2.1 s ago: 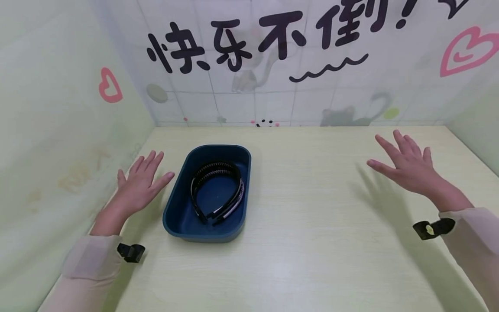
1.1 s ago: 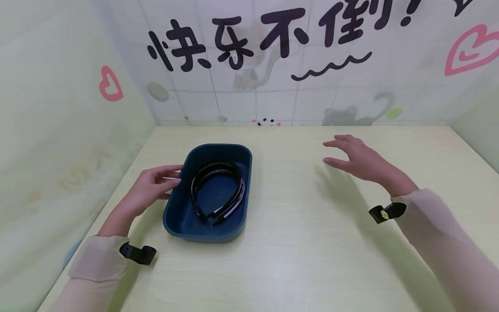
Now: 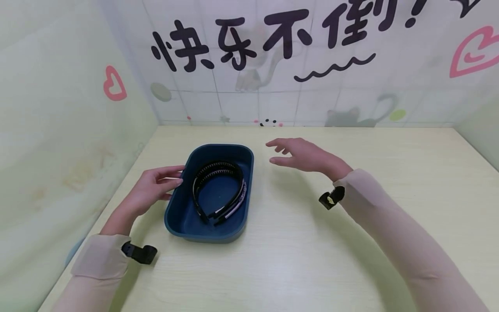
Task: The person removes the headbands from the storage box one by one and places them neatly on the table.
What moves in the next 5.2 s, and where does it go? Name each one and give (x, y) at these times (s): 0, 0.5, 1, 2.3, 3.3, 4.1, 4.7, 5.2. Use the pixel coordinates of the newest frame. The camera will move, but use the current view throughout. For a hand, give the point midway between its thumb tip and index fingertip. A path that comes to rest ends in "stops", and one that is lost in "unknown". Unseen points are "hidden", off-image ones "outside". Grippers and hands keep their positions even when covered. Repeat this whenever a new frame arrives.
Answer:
right hand: (259, 154) (237, 154) (220, 153) (199, 162) (206, 159) (207, 154) (203, 152) (200, 150)

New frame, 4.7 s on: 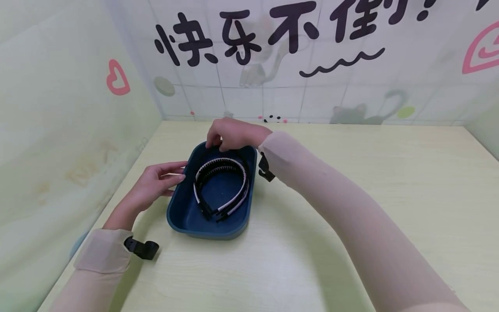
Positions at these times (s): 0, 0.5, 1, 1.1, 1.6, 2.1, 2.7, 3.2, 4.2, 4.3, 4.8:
black toothed headband: (222, 177) (221, 175) (219, 174) (220, 173) (230, 161) (251, 151) (278, 147) (286, 153) (286, 167) stops
right hand: (206, 148) (203, 146) (201, 144) (202, 143) (213, 131) (235, 121) (262, 118) (272, 125) (273, 144) stops

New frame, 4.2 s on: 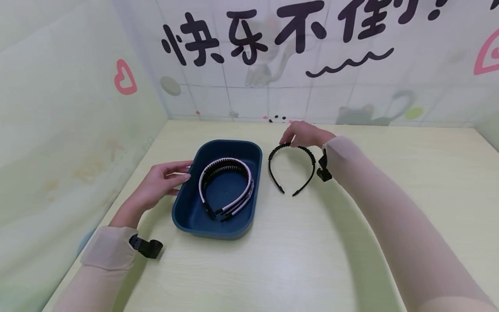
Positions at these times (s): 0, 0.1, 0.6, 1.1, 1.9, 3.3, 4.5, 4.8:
right hand: (278, 144) (278, 146) (277, 148) (278, 149) (275, 147) (252, 139) (216, 148) (210, 150)

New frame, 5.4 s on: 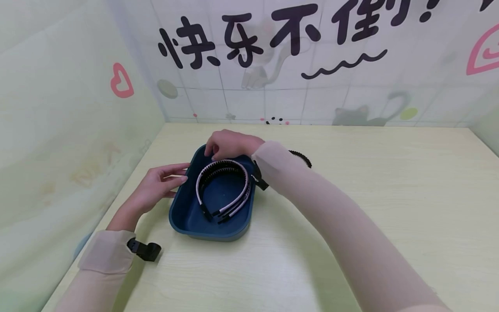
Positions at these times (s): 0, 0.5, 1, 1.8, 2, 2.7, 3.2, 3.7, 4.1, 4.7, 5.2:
pale pink toothed headband: (222, 186) (222, 186) (222, 186) (222, 186) (221, 185) (221, 182) (222, 179) (224, 175) (233, 170) (254, 163) (270, 161)
right hand: (201, 157) (202, 158) (204, 163) (206, 159) (206, 158) (203, 155) (203, 152) (204, 148) (214, 143) (234, 135) (251, 134)

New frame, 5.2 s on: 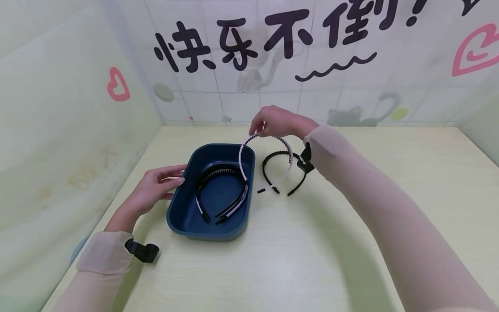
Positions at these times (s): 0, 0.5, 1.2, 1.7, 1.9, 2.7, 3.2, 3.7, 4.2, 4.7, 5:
pale pink toothed headband: (266, 161) (278, 161) (298, 165) (309, 168) (312, 170) (327, 173) stops
right hand: (247, 136) (259, 136) (278, 142) (289, 146) (292, 147) (305, 152) (308, 153) (308, 155) (307, 156) (304, 150) (299, 148)

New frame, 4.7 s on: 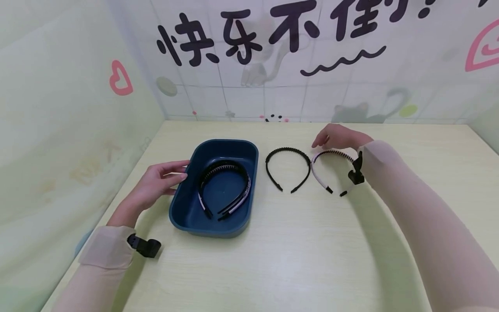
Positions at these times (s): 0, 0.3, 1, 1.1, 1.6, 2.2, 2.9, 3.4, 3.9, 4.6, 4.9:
right hand: (309, 147) (304, 145) (283, 147) (280, 148) (264, 151) (245, 152) (225, 156) (214, 158) (206, 160) (194, 163) (191, 162)

